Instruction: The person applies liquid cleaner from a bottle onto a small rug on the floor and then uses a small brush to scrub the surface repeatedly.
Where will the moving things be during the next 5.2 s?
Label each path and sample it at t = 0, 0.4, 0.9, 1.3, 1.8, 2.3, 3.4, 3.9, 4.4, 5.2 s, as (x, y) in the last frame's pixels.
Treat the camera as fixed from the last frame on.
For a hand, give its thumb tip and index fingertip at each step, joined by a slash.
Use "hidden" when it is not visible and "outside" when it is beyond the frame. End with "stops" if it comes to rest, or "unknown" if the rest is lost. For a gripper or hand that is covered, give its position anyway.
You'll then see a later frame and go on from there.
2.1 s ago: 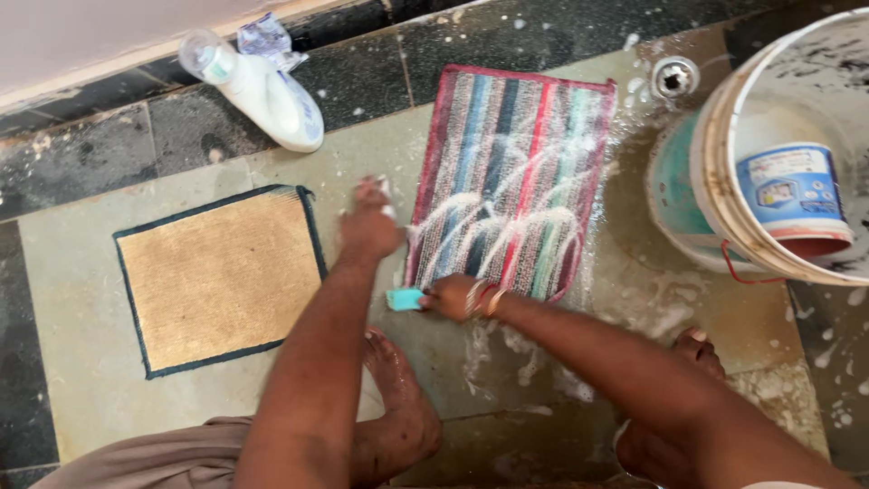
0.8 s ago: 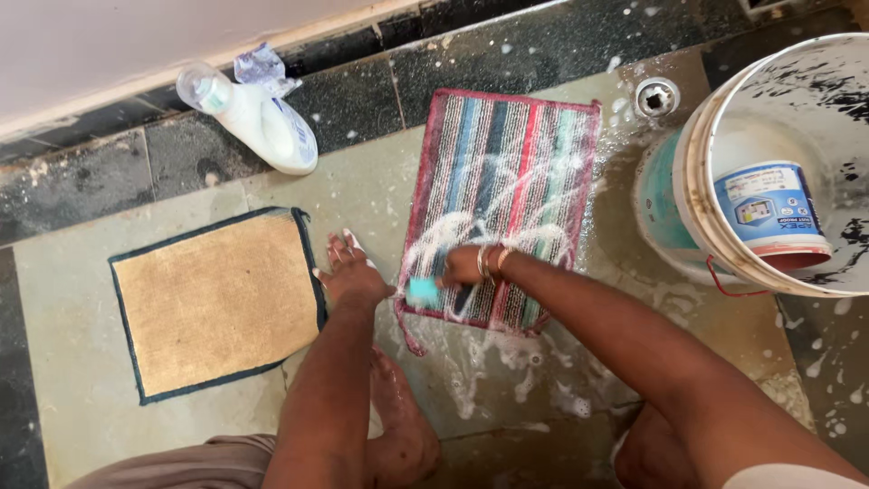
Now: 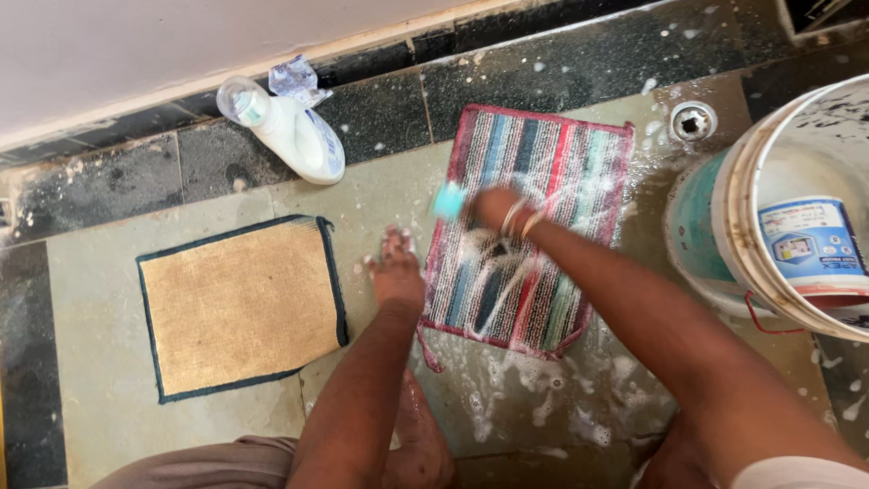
small turquoise scrub brush: (449, 202) (459, 158) (461, 132) (492, 127) (449, 188) (476, 169) (630, 132) (616, 124) (606, 156) (466, 233)
left hand: (407, 271)/(405, 229) (438, 279)/(444, 256) (446, 270)/(454, 244) (443, 273)/(457, 245) (444, 266)/(457, 237) (441, 260)/(455, 234) (443, 247)/(461, 218) (445, 248)/(458, 223) (440, 252)/(460, 222) (420, 289)/(441, 217)
right hand: (472, 212)/(474, 217) (474, 176)/(485, 178) (481, 158)/(484, 154) (511, 152)/(518, 154) (489, 186)/(490, 187) (502, 187)/(508, 184) (630, 146)/(631, 168) (617, 149)/(618, 154) (610, 198)/(613, 196) (491, 267)/(488, 261)

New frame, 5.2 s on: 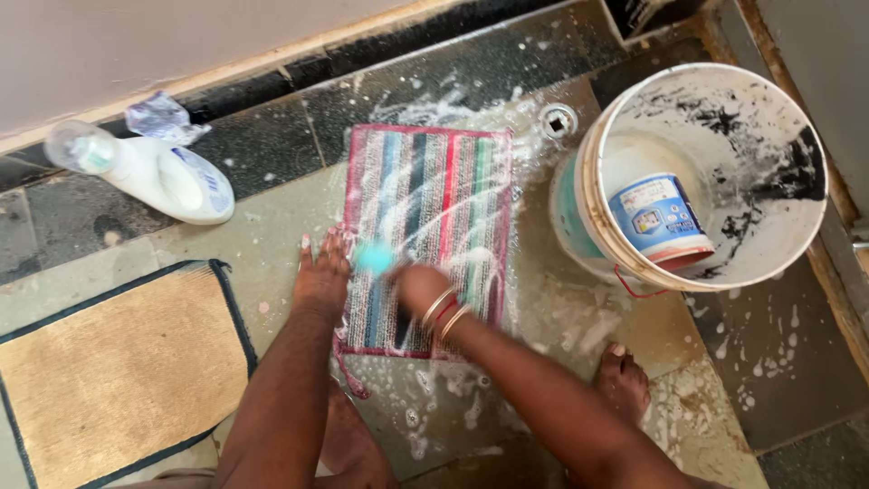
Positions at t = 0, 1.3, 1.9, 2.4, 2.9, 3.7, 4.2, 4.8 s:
small turquoise scrub brush: (375, 258) (518, 223) (526, 239) (534, 243) (535, 282) (401, 316) (489, 183) (470, 179)
left hand: (333, 327)/(343, 249) (347, 266)/(350, 234) (375, 302)/(383, 255) (368, 362)/(381, 271) (370, 362)/(383, 267) (373, 366)/(365, 272) (343, 345)/(342, 276) (338, 349)/(339, 275)
right hand: (405, 288)/(401, 282) (498, 272)/(502, 276) (529, 269)/(534, 282) (532, 269)/(540, 285) (536, 311)/(540, 315) (422, 326)/(441, 332) (491, 205)/(499, 218) (487, 215)/(491, 214)

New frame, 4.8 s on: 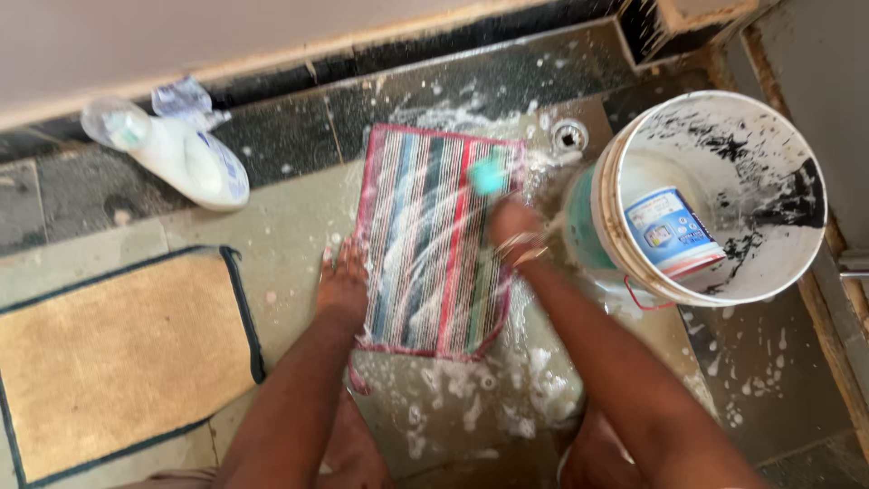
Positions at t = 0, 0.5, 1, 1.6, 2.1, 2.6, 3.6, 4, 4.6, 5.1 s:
small turquoise scrub brush: (487, 178) (505, 155) (530, 149) (528, 168) (498, 155) (403, 183) (397, 142) (416, 119) (464, 127) (534, 137)
left hand: (353, 330)/(358, 258) (358, 336)/(354, 273) (360, 338)/(353, 272) (356, 337)/(351, 268) (353, 338)/(358, 256) (359, 333)/(362, 254) (362, 315)/(367, 263) (356, 333)/(365, 263) (357, 293)/(364, 250) (352, 336)/(361, 248)
right hand: (501, 213)/(504, 213) (499, 182)/(502, 190) (535, 182)/(534, 182) (528, 207)/(534, 205) (506, 185)/(510, 185) (427, 217)/(433, 212) (426, 160)/(410, 158) (420, 147)/(422, 153) (465, 156)/(473, 161) (524, 160)/(531, 165)

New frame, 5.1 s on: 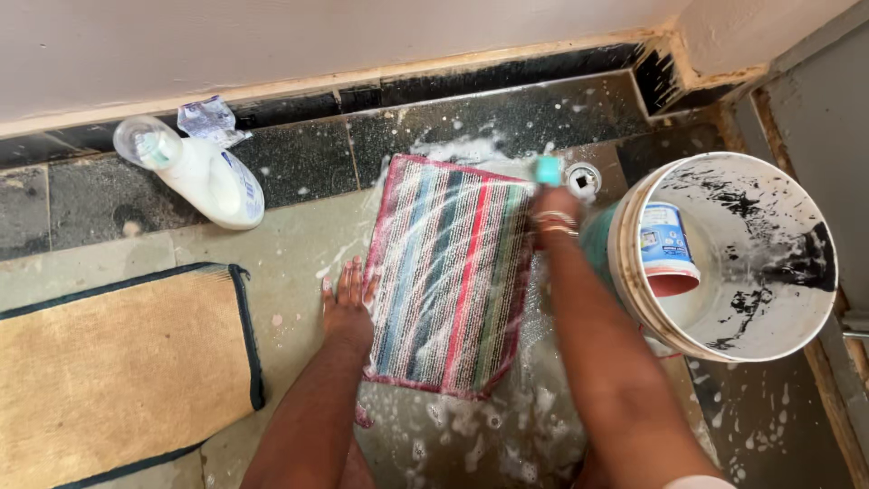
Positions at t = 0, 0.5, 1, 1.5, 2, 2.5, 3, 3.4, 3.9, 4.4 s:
small turquoise scrub brush: (549, 171) (456, 192) (375, 233) (402, 235) (454, 219) (526, 193) (528, 209) (412, 250) (393, 246) (416, 223)
left hand: (359, 358)/(374, 270) (361, 352)/(374, 268) (360, 356)/(370, 272) (360, 346)/(374, 270) (363, 308)/(376, 266) (357, 332)/(371, 271) (358, 310)/(377, 262) (364, 304)/(373, 263) stops
right hand: (538, 193)/(544, 198) (472, 214)/(461, 209) (405, 250)/(408, 254) (425, 262)/(427, 264) (467, 250)/(469, 249) (525, 217)/(526, 228) (524, 229)/(527, 243) (431, 276)/(428, 279) (414, 270)/(422, 281) (439, 259)/(441, 255)

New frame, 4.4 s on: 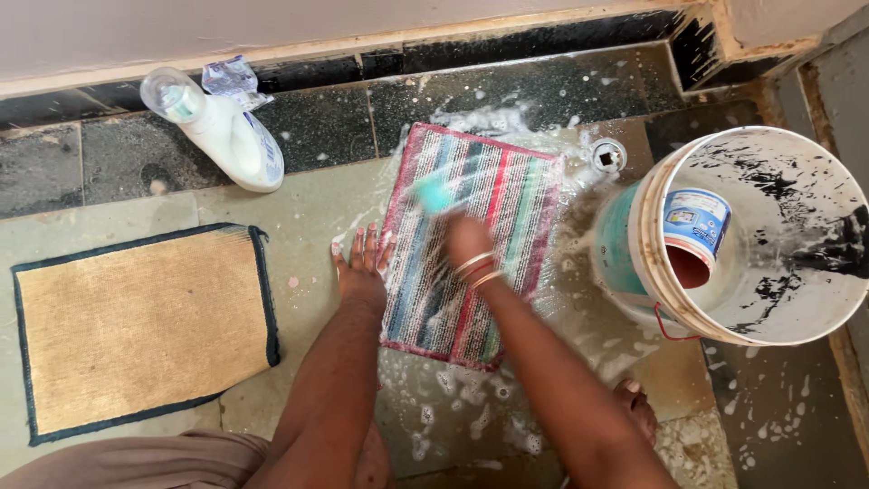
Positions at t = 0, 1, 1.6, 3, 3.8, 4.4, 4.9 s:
small turquoise scrub brush: (433, 194) (570, 185) (532, 163) (492, 215) (402, 304) (378, 340) (385, 340)
left hand: (380, 274)/(394, 233) (369, 278)/(387, 232) (364, 318)/(381, 233) (368, 308)/(384, 230) (355, 307)/(385, 231) (358, 311)/(386, 229) (349, 305)/(382, 234)
right hand: (455, 231)/(457, 228) (567, 208)/(567, 223) (528, 180)/(526, 192) (497, 240)/(496, 244) (429, 316)/(432, 320) (399, 343)/(416, 338) (400, 344)/(409, 341)

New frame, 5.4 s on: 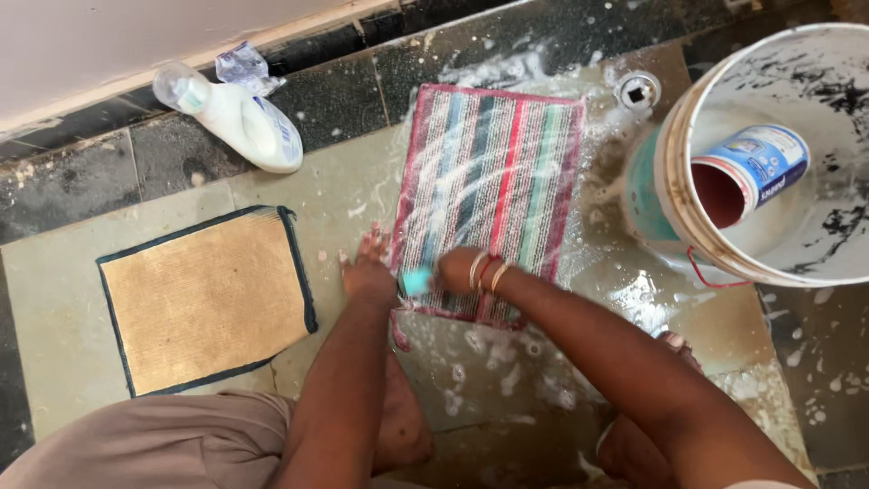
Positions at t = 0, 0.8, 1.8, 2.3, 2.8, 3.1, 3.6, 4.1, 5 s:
small turquoise scrub brush: (417, 281) (447, 228) (419, 196) (405, 232) (407, 232) (443, 117) (445, 97) (396, 160) (434, 155)
left hand: (394, 299)/(386, 240) (384, 308)/(382, 233) (445, 301)/(404, 268) (457, 325)/(420, 284) (459, 304)/(389, 274) (479, 303)/(387, 275) (478, 307)/(391, 279) (483, 303)/(387, 275) (481, 304)/(386, 274)
right hand: (440, 288)/(446, 278) (471, 248)/(470, 252) (435, 213)/(444, 215) (426, 244)/(438, 244) (427, 238)/(436, 236) (446, 145)/(461, 149) (463, 117)/(464, 123) (417, 165)/(420, 165) (460, 167)/(462, 165)

